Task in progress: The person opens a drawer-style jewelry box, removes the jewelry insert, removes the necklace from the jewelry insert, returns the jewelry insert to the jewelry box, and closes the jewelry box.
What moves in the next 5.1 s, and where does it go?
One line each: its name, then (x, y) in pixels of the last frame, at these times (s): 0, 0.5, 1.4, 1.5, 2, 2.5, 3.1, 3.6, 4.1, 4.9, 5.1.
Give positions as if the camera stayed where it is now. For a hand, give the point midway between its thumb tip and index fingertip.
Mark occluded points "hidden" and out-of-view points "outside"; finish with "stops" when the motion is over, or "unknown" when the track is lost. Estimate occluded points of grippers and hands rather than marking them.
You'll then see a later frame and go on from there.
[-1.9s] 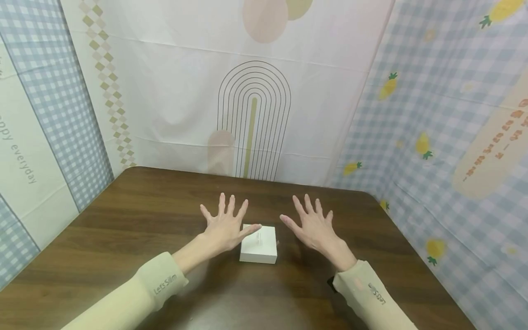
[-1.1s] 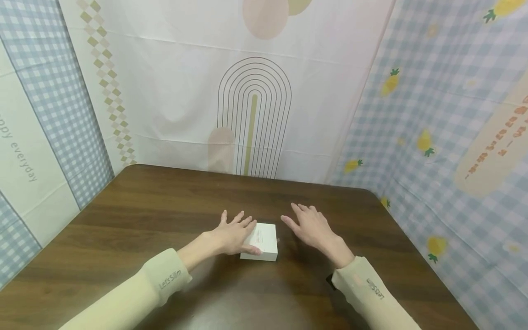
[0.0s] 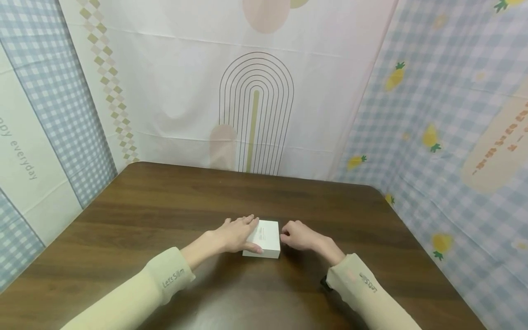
tan cardboard jewelry box drawer: hidden hidden (282, 240) (283, 240) (285, 240) (286, 241) (288, 242) (289, 242) stops
right hand: (286, 240) (286, 241) (290, 241) (291, 240) (296, 240) (298, 241) (300, 241) (303, 241) (306, 241) stops

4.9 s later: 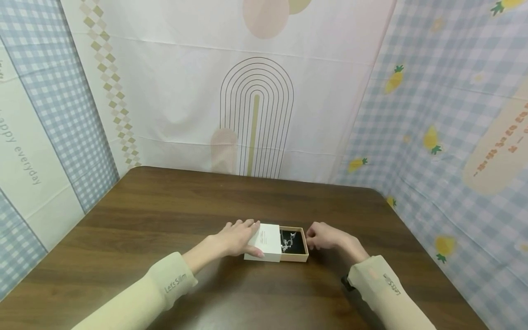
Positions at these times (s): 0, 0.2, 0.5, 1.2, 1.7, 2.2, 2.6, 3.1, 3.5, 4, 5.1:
black square jewelry insert: (293, 242) (293, 242) (293, 242) (293, 242) (293, 242) (294, 241) (294, 240) (294, 240) (294, 237) (298, 225) (318, 211)
silver necklace: (288, 242) (288, 242) (288, 242) (288, 242) (288, 242) (288, 242) (288, 242) (290, 239) (291, 237) (295, 226) (313, 212)
left hand: (264, 238) (264, 238) (264, 238) (264, 238) (264, 238) (264, 238) (264, 238) (264, 238) (264, 238) (263, 238) (294, 211)
right hand: (310, 244) (311, 244) (312, 244) (311, 237) (300, 238) (300, 238) (302, 235) (301, 230) (303, 223) (309, 211) (325, 199)

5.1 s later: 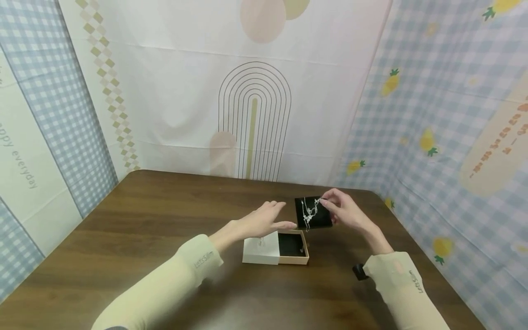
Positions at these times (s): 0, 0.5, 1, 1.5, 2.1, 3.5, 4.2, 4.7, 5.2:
black square jewelry insert: (314, 213) (323, 212) (328, 213) (328, 214) (328, 218) (326, 221) (324, 223) (324, 223) (325, 227)
silver necklace: (309, 214) (319, 213) (323, 215) (324, 216) (325, 219) (321, 224) (320, 227) stops
left hand: (292, 213) (306, 205) (314, 208) (316, 212) (320, 214) (316, 218) (314, 219) stops
right hand: (323, 201) (332, 202) (336, 202) (339, 196) (324, 205) (322, 205) (316, 206) (320, 210) (323, 203)

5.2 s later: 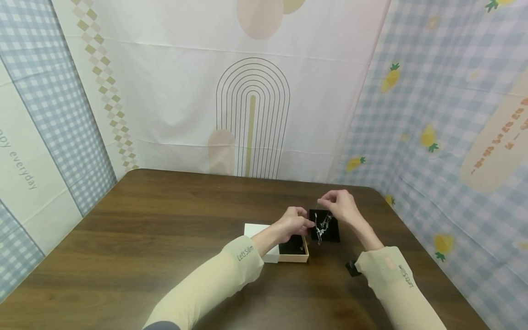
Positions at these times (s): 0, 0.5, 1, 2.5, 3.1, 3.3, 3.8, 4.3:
black square jewelry insert: (324, 225) (326, 227) (324, 228) (320, 231) (320, 232) (320, 233) (319, 228) (311, 217)
silver necklace: (322, 227) (322, 228) (324, 226) (334, 202) (341, 199) (344, 194) (352, 196) (353, 201)
left hand: (314, 221) (315, 222) (313, 222) (310, 227) (310, 227) (310, 228) (309, 222) (300, 212)
right hand: (322, 201) (322, 199) (327, 194) (347, 173) (356, 166) (359, 164) (367, 164) (368, 173)

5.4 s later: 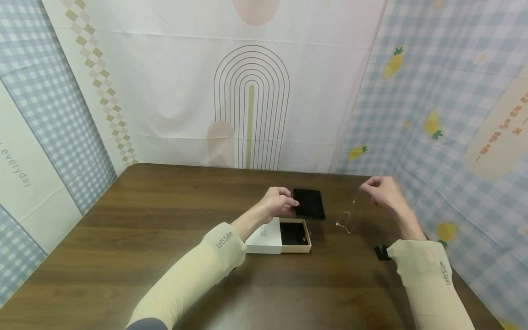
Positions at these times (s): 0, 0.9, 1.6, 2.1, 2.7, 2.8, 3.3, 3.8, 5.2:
black square jewelry insert: (309, 204) (309, 203) (308, 205) (308, 205) (309, 205) (309, 205) (312, 204) (311, 208) (310, 224)
silver necklace: (346, 218) (344, 223) (342, 225) stops
left hand: (297, 201) (297, 201) (297, 203) (297, 203) (297, 203) (298, 203) (300, 202) (296, 200) (271, 236)
right hand: (363, 188) (357, 201) (351, 208) (350, 211) (348, 212) (344, 207) (325, 205) (324, 208) (324, 222)

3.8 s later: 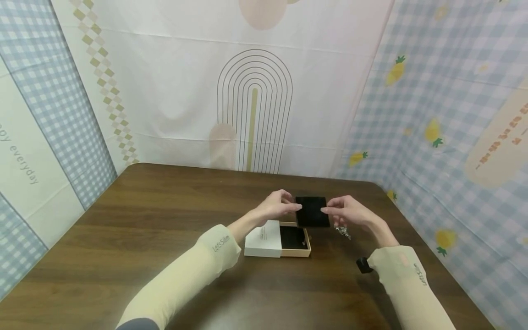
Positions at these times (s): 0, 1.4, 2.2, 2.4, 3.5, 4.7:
black square jewelry insert: (312, 212) (310, 228) (306, 231) (304, 231) (295, 233) (294, 237)
left hand: (298, 203) (271, 238) stops
right hand: (325, 212) (325, 226) (321, 228) (319, 229) (306, 232) (304, 232)

